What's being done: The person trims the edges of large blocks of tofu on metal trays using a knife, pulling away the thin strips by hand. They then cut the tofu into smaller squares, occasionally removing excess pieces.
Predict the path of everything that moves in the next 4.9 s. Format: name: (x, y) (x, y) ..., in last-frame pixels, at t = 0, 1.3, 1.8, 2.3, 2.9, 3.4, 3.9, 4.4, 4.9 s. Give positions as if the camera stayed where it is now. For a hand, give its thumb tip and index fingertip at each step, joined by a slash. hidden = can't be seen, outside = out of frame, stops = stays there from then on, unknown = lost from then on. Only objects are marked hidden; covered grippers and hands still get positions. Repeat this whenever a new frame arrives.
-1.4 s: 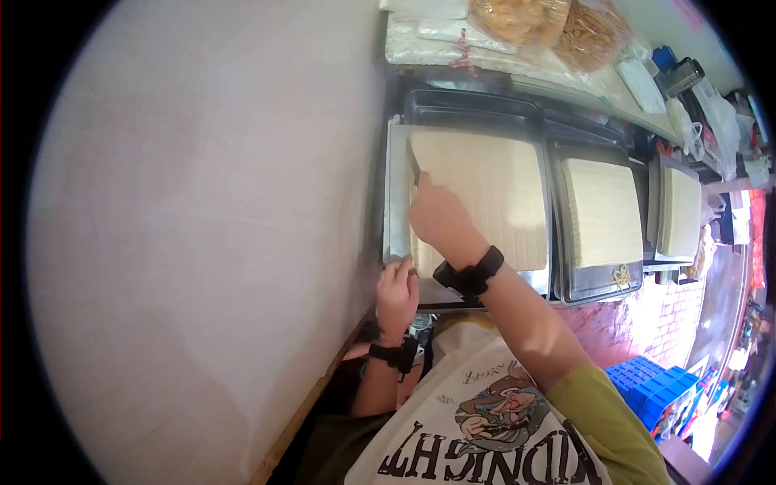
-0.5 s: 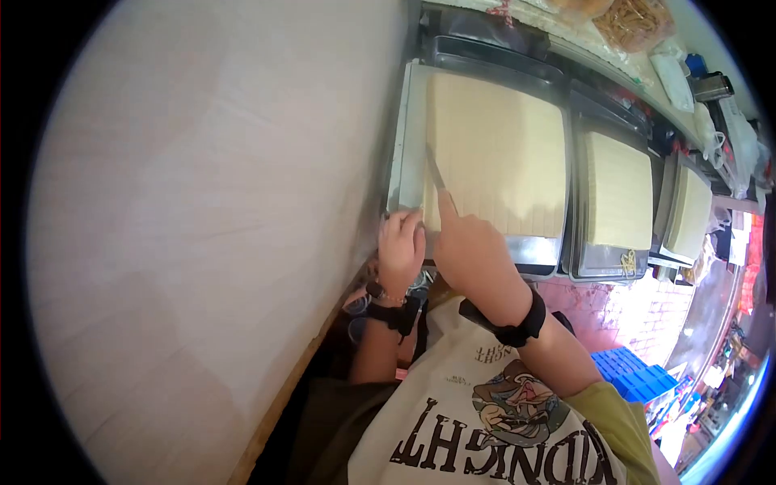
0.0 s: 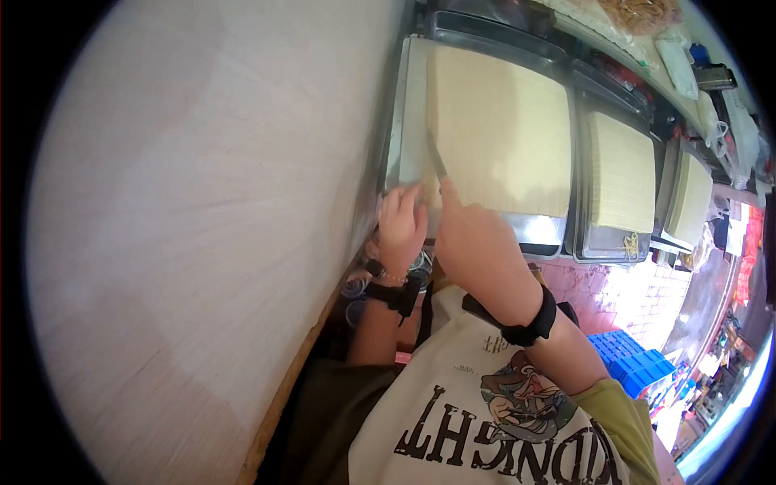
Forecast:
black-handled kitchen knife: (443, 176) (445, 184) (444, 191) (445, 205) (443, 219) (444, 237) (452, 236) (447, 234) (444, 232)
right hand: (451, 229)/(453, 178) (449, 237)/(454, 192) (453, 244)/(455, 198) (456, 258)/(457, 211) (460, 272)/(460, 224) (462, 290)/(462, 240) (474, 276)/(467, 246) (466, 279)/(469, 243) (458, 280)/(460, 236)

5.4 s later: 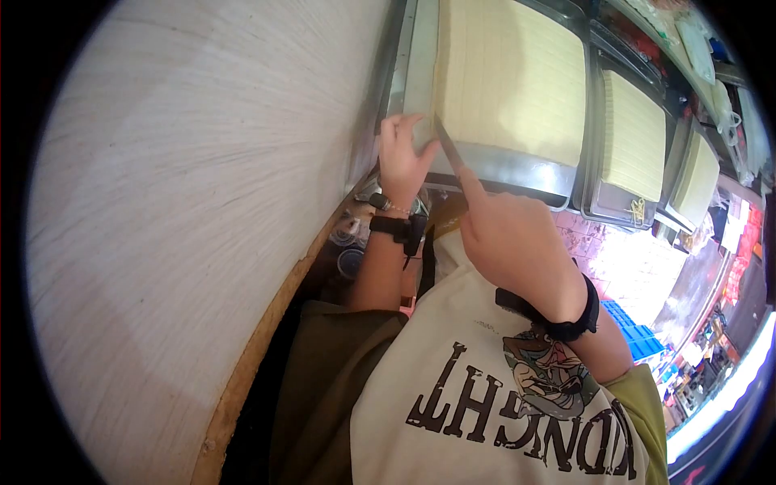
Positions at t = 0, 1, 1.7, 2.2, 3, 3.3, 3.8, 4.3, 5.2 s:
black-handled kitchen knife: (457, 164) (468, 186) (571, 204) (558, 197) (562, 195) (560, 195) (560, 201) (555, 205) (552, 204)
left hand: (432, 141)/(421, 113) (414, 131)/(415, 112) (433, 98)/(425, 83) (435, 88)/(421, 74) (426, 80)/(423, 61) (426, 85)/(435, 67) (431, 125)/(436, 99) (427, 127)/(435, 106) (420, 129)/(435, 108)
right hand: (477, 222)/(477, 169) (492, 236)/(491, 187) (610, 251)/(593, 205) (596, 243)/(578, 198) (597, 238)/(579, 195) (596, 235)/(579, 195) (594, 241)/(578, 200) (590, 247)/(573, 206) (589, 244)/(569, 206)

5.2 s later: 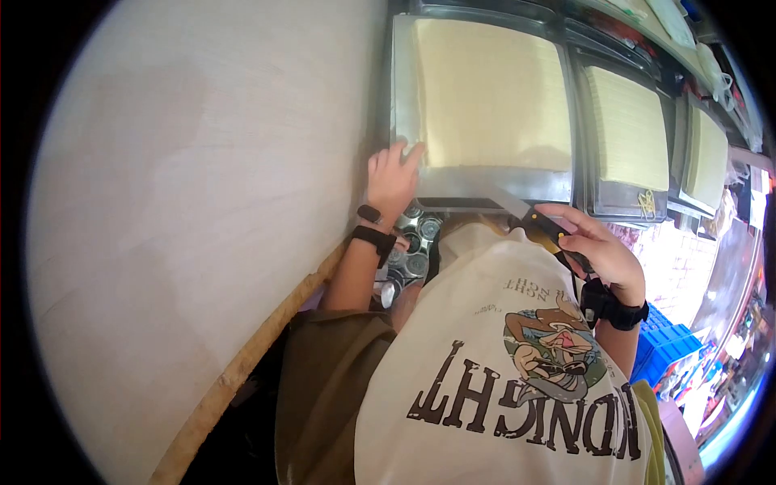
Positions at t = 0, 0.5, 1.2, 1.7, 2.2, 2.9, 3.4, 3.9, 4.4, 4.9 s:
black-handled kitchen knife: (521, 210) (522, 212) (518, 212) (520, 207) (509, 200) (511, 195) (620, 150) (719, 264) (707, 277) (689, 183)
thin pale tofu strip: hidden hidden (415, 148) (412, 145) (412, 141) (397, 133) (449, 147) (645, 202) hidden hidden
left hand: (411, 161)/(420, 141) (407, 163)/(417, 140) (409, 167)/(416, 148) (411, 157)/(411, 143) (413, 140)/(408, 134) (395, 135)/(392, 134) (448, 151)/(446, 149) (643, 199)/(643, 191) (648, 201)/(648, 195) (432, 113)/(408, 106)
right hand: (562, 242)/(539, 208) (562, 243)/(540, 210) (558, 240)/(534, 210) (561, 236)/(535, 203) (551, 224)/(525, 193) (553, 219)/(527, 188) (645, 187)/(629, 151) (712, 280)/(706, 276) (702, 293)/(698, 285) (695, 210)/(679, 199)

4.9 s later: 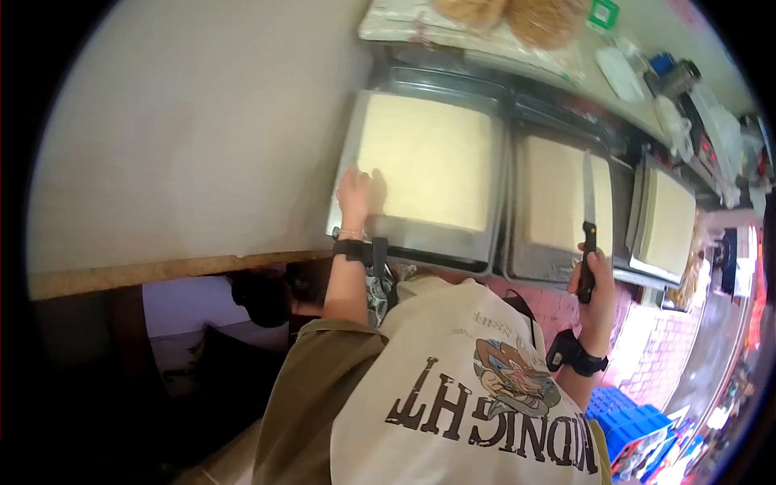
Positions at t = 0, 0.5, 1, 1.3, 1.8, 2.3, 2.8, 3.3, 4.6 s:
black-handled kitchen knife: (589, 221) (383, 155) (350, 141) (347, 141) (345, 145) (343, 151) (340, 154) (341, 152) (346, 157)
right hand: (596, 247)/(580, 240) (390, 177)/(399, 162) (348, 162)/(360, 141) (342, 167)/(356, 142) (341, 174)/(348, 155) (338, 182)/(344, 169) (337, 184)/(345, 162) (338, 180)/(348, 156) (343, 191)/(351, 166)

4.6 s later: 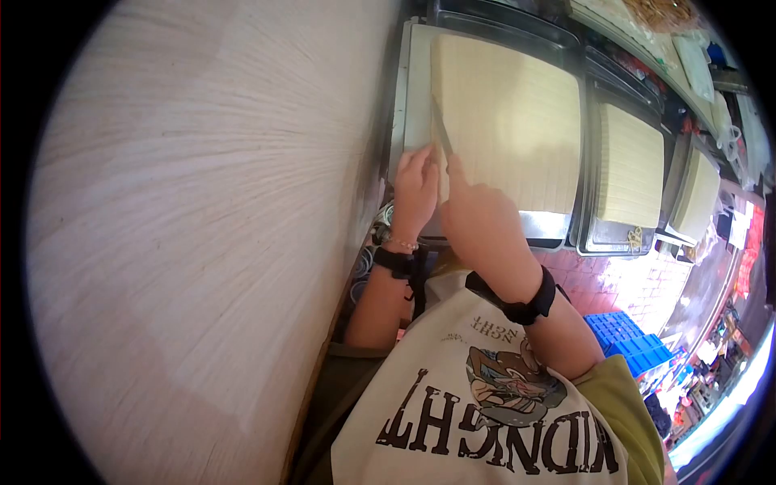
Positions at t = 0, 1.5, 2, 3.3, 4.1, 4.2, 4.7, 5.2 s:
black-handled kitchen knife: (447, 149) (451, 170) (451, 173) (450, 187) (448, 199) (449, 200) (449, 209) (454, 220)
left hand: (431, 162)/(431, 143) (426, 162)/(430, 144) (426, 161)/(431, 144) (424, 165)/(422, 143) (417, 163)/(419, 146) (418, 164)/(419, 147) (414, 164)/(420, 146) (422, 168)/(424, 150)
right hand: (453, 205)/(458, 163) (460, 227)/(466, 174) (460, 227)/(467, 175) (460, 237)/(466, 195) (462, 251)/(464, 209) (463, 252)/(465, 210) (459, 255)/(464, 224) (470, 261)/(468, 228)

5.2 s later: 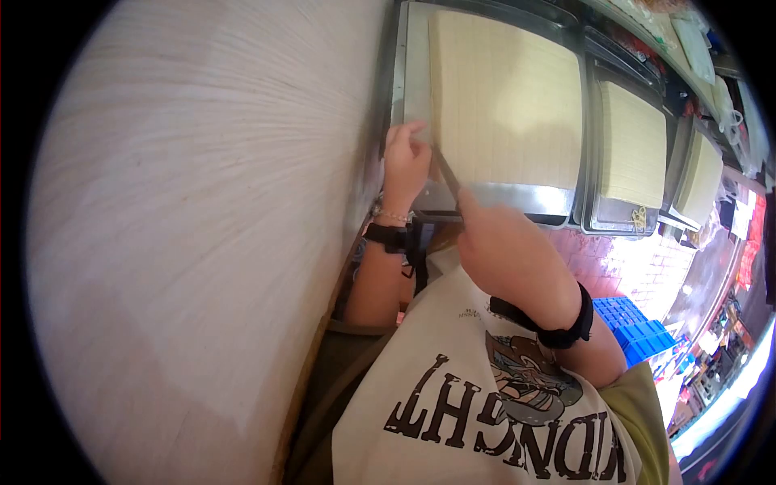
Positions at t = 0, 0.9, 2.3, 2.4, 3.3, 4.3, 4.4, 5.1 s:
black-handled kitchen knife: (455, 187) (601, 215) (583, 186) (578, 184) (725, 242) (669, 152) (648, 135) (575, 19)
thin pale tofu strip: (421, 142) (423, 127) (408, 81) (407, 78) (639, 209) hidden hidden hidden
left hand: (421, 141)/(422, 123) (424, 133)/(424, 127) (412, 81)/(408, 83) (410, 79)/(405, 80) (637, 209)/(636, 202) (580, 136)/(579, 136) (521, 109)/(521, 110) (468, 107)/(428, 99)
right hand: (472, 229)/(469, 196) (632, 278)/(620, 214) (612, 241)/(599, 183) (608, 239)/(595, 182) (723, 266)/(726, 241) (674, 184)/(669, 158) (655, 164)/(651, 143) (613, 33)/(599, 13)

